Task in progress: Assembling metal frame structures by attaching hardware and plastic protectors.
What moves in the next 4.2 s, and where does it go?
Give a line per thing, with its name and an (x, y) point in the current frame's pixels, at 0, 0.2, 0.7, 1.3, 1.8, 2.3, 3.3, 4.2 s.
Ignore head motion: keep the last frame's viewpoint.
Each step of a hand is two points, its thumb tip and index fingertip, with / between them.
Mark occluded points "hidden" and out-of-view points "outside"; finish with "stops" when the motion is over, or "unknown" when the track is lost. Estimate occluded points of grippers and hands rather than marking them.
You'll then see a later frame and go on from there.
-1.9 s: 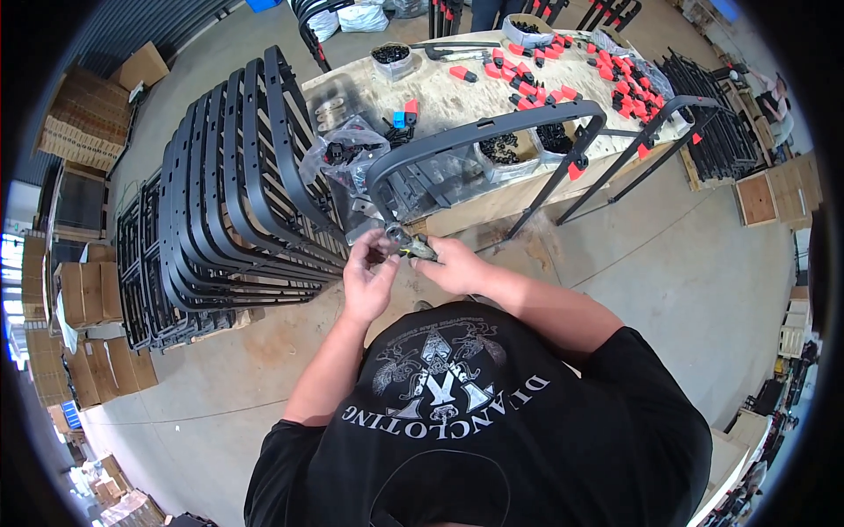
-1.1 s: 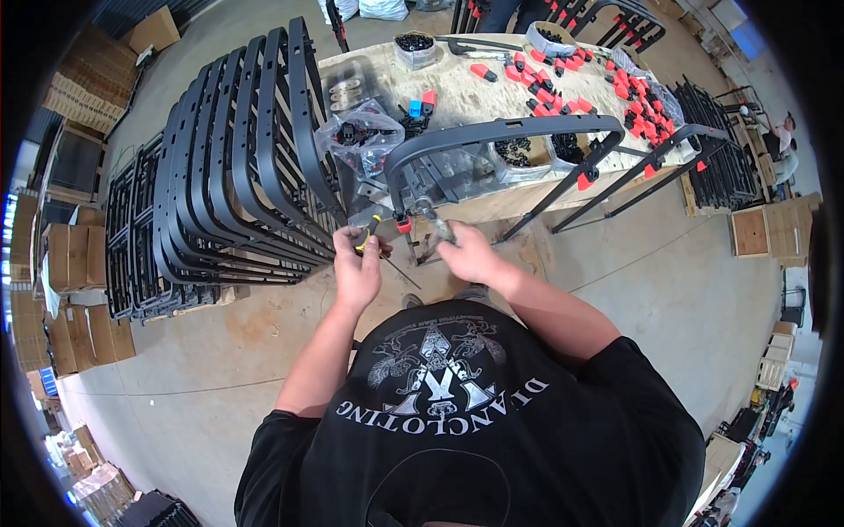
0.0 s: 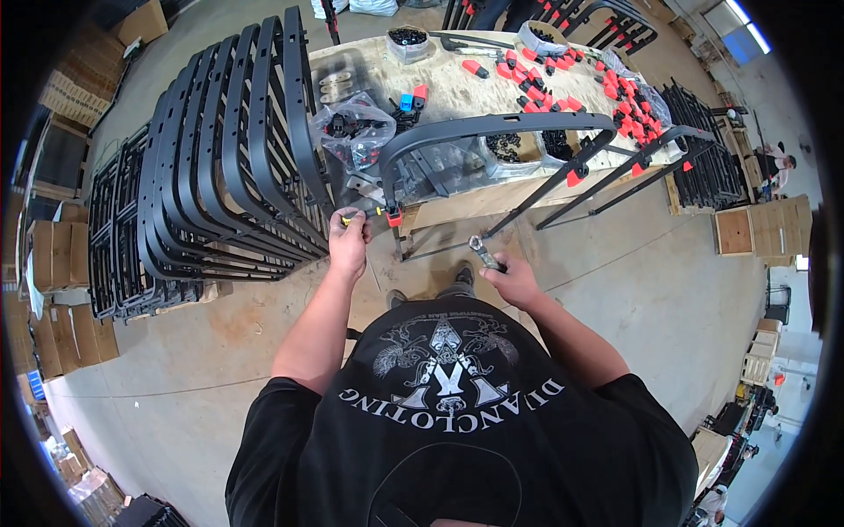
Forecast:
metal ratchet wrench: (487, 256) (483, 257) (472, 257) (402, 222) (407, 230) (405, 256) (405, 252) (410, 249)
left hand: (361, 214)/(357, 210) (361, 212)/(357, 208) (366, 208)/(366, 207) (370, 213)/(369, 212) (377, 208)/(370, 214) stops
right hand: (484, 272)/(495, 275) (481, 273)/(493, 276) (468, 266)/(476, 270) (408, 230)/(413, 221) (403, 230)/(408, 226) (402, 236)/(402, 232) (398, 239)/(400, 239) (404, 242)/(410, 238)

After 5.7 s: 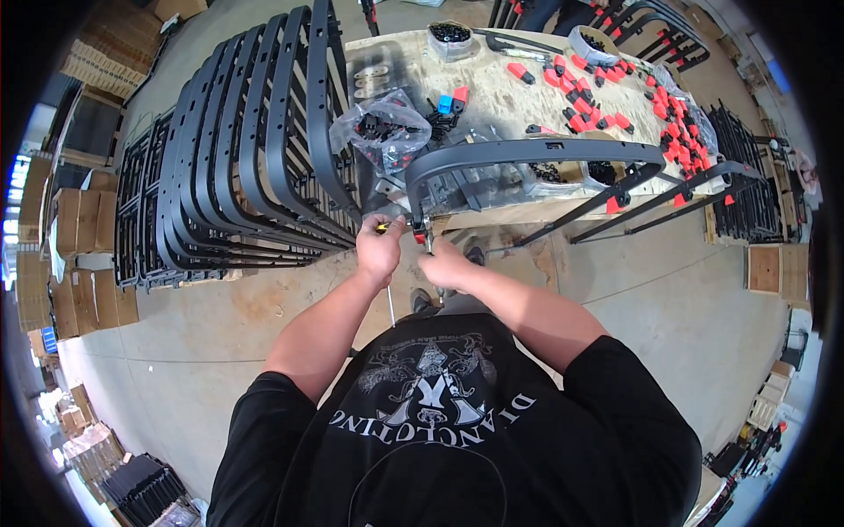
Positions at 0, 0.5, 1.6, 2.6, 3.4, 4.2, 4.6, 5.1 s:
yellow and black T-handle hex key: (385, 235) (384, 235) (384, 230) (477, 248) (633, 214) (618, 200) (625, 205) (623, 204)
metal ratchet wrench: (434, 263) (433, 258) (467, 244) (584, 262) (601, 226) (602, 229) (604, 234) (609, 235)
left hand: (401, 219)/(396, 225) (402, 221)/(387, 217) (412, 236)/(406, 245) (479, 256)/(480, 264) (612, 217)/(607, 221) (615, 212)/(602, 204) (612, 225)/(604, 219) (619, 222)/(612, 220)
right hand: (424, 256)/(434, 249) (427, 273)/(435, 256) (455, 240)/(454, 243) (580, 259)/(574, 254) (638, 221)/(627, 223) (628, 192)/(616, 194) (631, 190)/(619, 201) (629, 188)/(619, 203)

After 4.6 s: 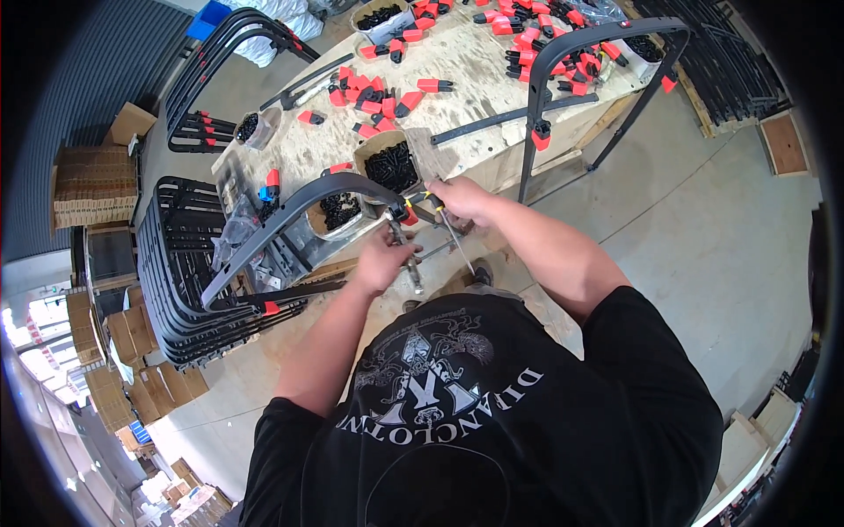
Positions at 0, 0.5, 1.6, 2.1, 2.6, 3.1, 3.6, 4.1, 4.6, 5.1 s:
yellow and black T-handle hex key: (433, 203) (433, 202) (446, 189) stops
metal ratchet wrench: (405, 253) (408, 253) (416, 246) (405, 239) (423, 251) (423, 246) (420, 249) (419, 247) (418, 244) (411, 248)
left hand: (408, 241)/(409, 233) (413, 234)/(416, 231) (419, 240)/(412, 243) (411, 220)/(416, 231) (424, 234)/(420, 241) (428, 239)/(419, 245) (423, 240)/(408, 239) (422, 234)/(405, 234) (420, 237)/(409, 235) (416, 240)/(405, 240)
right hand: (426, 185)/(429, 199) (427, 181)/(430, 201) (420, 198)/(437, 205) (415, 198)/(434, 202) (418, 197)/(434, 199) (415, 199)/(437, 201) (413, 201)/(436, 199) (418, 199)/(445, 190) (436, 220)/(451, 219) (440, 225)/(461, 210)

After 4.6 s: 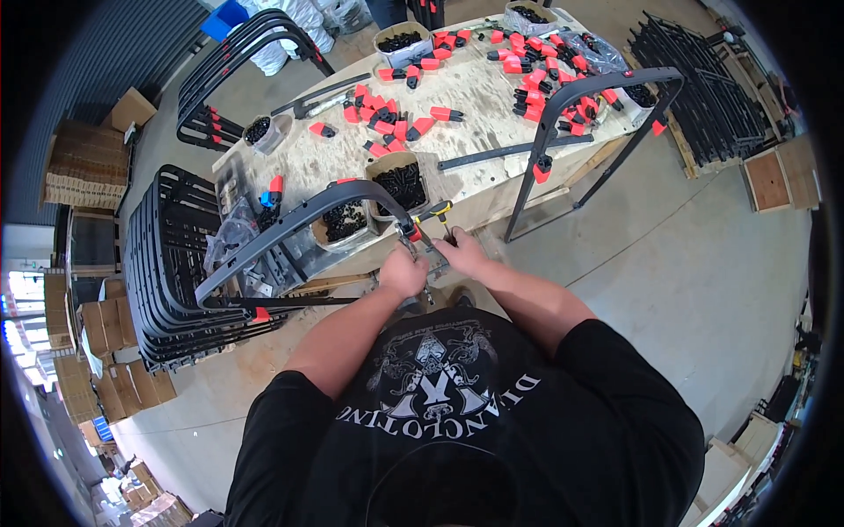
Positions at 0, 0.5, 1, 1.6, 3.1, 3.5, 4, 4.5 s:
yellow and black T-handle hex key: (440, 216) (442, 215) (455, 209) (342, 277) (302, 228) stops
metal ratchet wrench: (415, 265) (409, 268) (308, 266) hidden hidden hidden hidden hidden
black U-shaped metal frame with red fittings: (289, 224) (289, 224) (289, 224) (289, 224) (296, 237) (285, 247) (308, 238) (320, 243)
left hand: (419, 258)/(407, 256) (415, 261)/(403, 261) (325, 265)/(321, 262) (321, 333)/(319, 329) (271, 311)/(272, 315) (261, 314)/(258, 324) (278, 311)/(265, 309) (283, 317)/(275, 309)
right hand: (434, 243)/(447, 245) (440, 247)/(459, 235) (429, 222)/(455, 197) (330, 285)/(330, 281) (413, 243)/(426, 246) (397, 238)/(409, 247) (421, 242)/(436, 232) (420, 235)/(439, 217)

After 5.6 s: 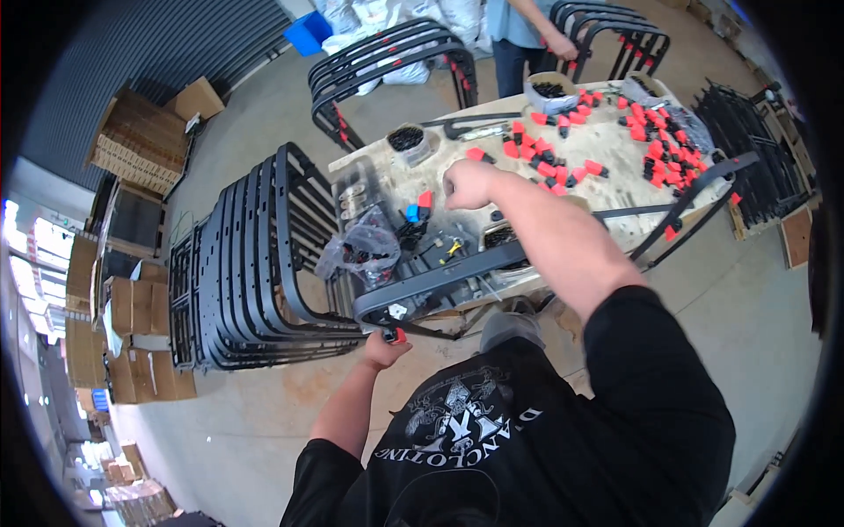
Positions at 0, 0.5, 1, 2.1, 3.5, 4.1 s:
black U-shaped metal frame with red fittings: (468, 267) (502, 255) stops
small red and black plastic insert: hidden hidden hidden (401, 262) (440, 266) (448, 268)
left hand: (406, 340)/(393, 330) (366, 262)/(362, 263) (375, 260)/(362, 254) (420, 267)/(406, 253) (446, 276)/(441, 261) (449, 277)/(449, 260)
right hand: (442, 185)/(450, 174) (455, 216)/(462, 205) (456, 216)/(462, 208) (459, 206)/(464, 196) stops

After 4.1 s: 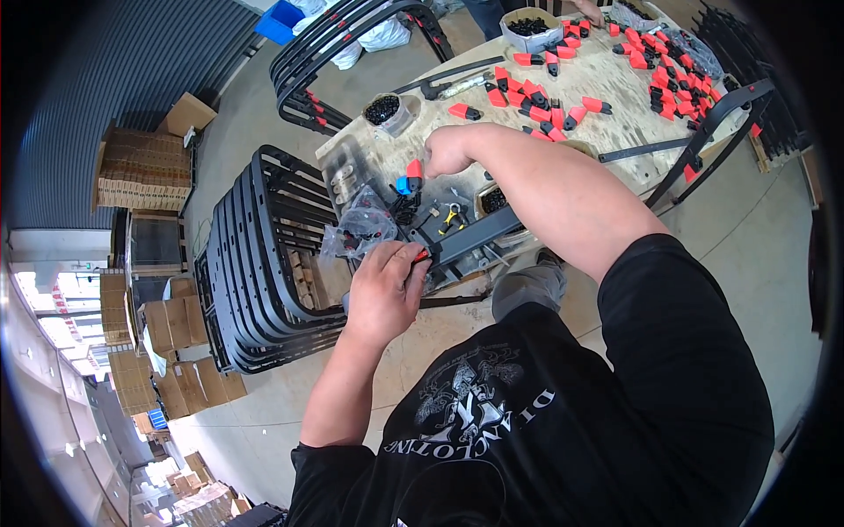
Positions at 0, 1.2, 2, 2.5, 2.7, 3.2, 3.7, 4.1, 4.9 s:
black U-shaped metal frame with red fittings: (475, 236) (475, 236) (475, 236) (475, 236) (475, 236) (475, 236) (465, 237) (474, 290) (694, 249)
small red and black plastic insert: (423, 254) hidden hidden (434, 248) (432, 247) (433, 250) (438, 242) (447, 284) (619, 250)
left hand: (423, 267)/(418, 250) (468, 221)/(457, 192) (499, 243)/(469, 229) (424, 252)/(420, 251) (427, 251)/(417, 254) (421, 255)/(420, 253) (360, 275)/(363, 287) (369, 307)/(370, 314) (547, 259)/(532, 279)
right hand: (432, 181)/(436, 166) (432, 175)/(439, 160) (433, 178)/(440, 163) (434, 175)/(442, 163) (435, 174)/(443, 162) (437, 173)/(446, 163) (430, 140)/(437, 130) (436, 130)/(444, 126) (736, 211)/(725, 222)

